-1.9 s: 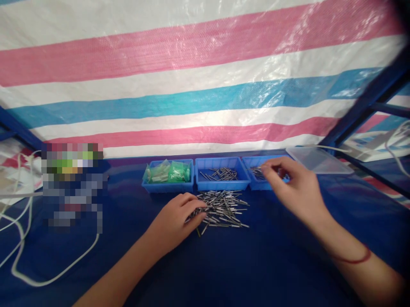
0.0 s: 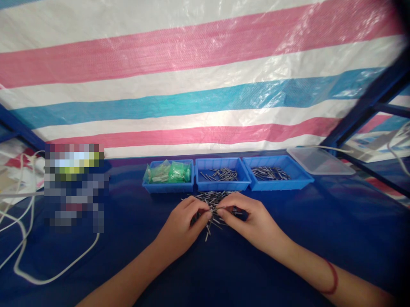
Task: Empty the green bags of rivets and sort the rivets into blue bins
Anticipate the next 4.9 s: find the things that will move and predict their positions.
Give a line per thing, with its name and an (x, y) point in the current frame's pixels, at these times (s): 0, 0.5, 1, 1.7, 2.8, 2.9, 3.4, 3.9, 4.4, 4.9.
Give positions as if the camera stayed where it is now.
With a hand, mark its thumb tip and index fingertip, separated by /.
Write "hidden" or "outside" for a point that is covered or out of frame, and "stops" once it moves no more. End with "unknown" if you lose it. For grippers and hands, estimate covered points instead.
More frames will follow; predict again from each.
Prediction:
silver metal rivet: hidden hidden hidden (215, 211) (216, 213) (215, 211) (230, 190) hidden hidden hidden
left hand: (209, 213)/(211, 214) (210, 216)/(209, 208) (215, 234)/(203, 227) (207, 214)/(207, 221) (213, 219)/(213, 220) (211, 217)/(211, 219) (207, 219)/(209, 211) (194, 222)/(192, 200) (200, 219)/(201, 203) (212, 216)/(212, 211)
right hand: (221, 210)/(218, 213) (227, 204)/(222, 205) (267, 168)/(266, 166) (222, 212)/(222, 215) (222, 211)/(221, 214) (222, 211)/(221, 213) (239, 195)/(236, 197) (258, 200)/(256, 196) (243, 219)/(246, 225) (220, 217)/(222, 226)

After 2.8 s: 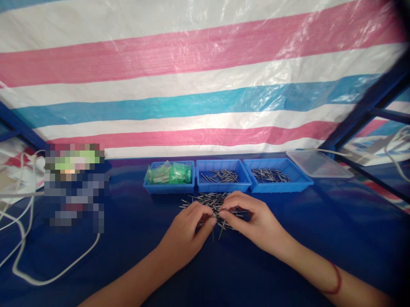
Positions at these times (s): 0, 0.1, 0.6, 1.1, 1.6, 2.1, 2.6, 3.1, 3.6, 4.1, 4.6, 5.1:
silver metal rivet: (217, 214) (216, 213) (231, 192) hidden hidden hidden hidden hidden hidden hidden hidden hidden
silver metal rivet: hidden hidden hidden hidden hidden (219, 218) (215, 221) (219, 214) (271, 164) hidden hidden hidden
left hand: (214, 220)/(214, 222) (212, 218)/(213, 220) (208, 220)/(210, 213) (195, 223)/(193, 201) (201, 221)/(202, 204) (213, 217)/(213, 213) (213, 218)/(212, 221) (211, 217)/(213, 219) (216, 237)/(212, 234) (211, 235)/(209, 233) (211, 220)/(208, 210) (211, 214)/(211, 215)
right hand: (223, 213)/(222, 215) (223, 212)/(223, 215) (240, 197)/(237, 198) (259, 202)/(257, 198) (244, 221)/(246, 227) (222, 219)/(223, 227) (216, 225)/(217, 231) (221, 218)/(222, 220) (274, 164)/(273, 167) (231, 213)/(230, 215) (221, 220)/(219, 226) (219, 219)/(217, 223)

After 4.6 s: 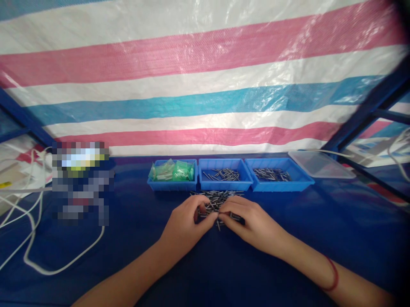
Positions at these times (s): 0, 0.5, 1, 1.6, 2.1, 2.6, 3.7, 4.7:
silver metal rivet: (217, 211) (216, 210) (217, 209) (227, 199) hidden hidden hidden hidden
silver metal rivet: hidden hidden hidden hidden hidden (215, 214) (216, 210) (221, 204)
left hand: (213, 216)/(210, 207) (213, 210)/(213, 211) (213, 211)/(214, 211) (212, 214)/(213, 211) (208, 222)/(207, 223) (210, 214)/(210, 218) (214, 211)/(213, 216) (214, 213)/(215, 212)
right hand: (222, 216)/(220, 221) (221, 214)/(218, 218) (222, 214)/(220, 218) (233, 199)/(232, 203) (267, 167)/(266, 159) (221, 217)/(218, 221) (221, 217)/(217, 221) (232, 201)/(232, 204)

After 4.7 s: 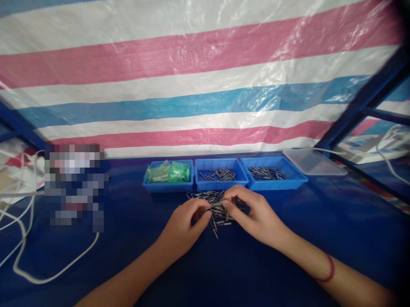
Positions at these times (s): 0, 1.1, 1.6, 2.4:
left hand: (210, 213)/(211, 212) (204, 222)/(212, 220) (205, 211)/(213, 206) (210, 214)/(213, 216)
right hand: (227, 200)/(227, 204) (217, 218)/(212, 218) (218, 208)/(219, 212) (218, 209)/(217, 211)

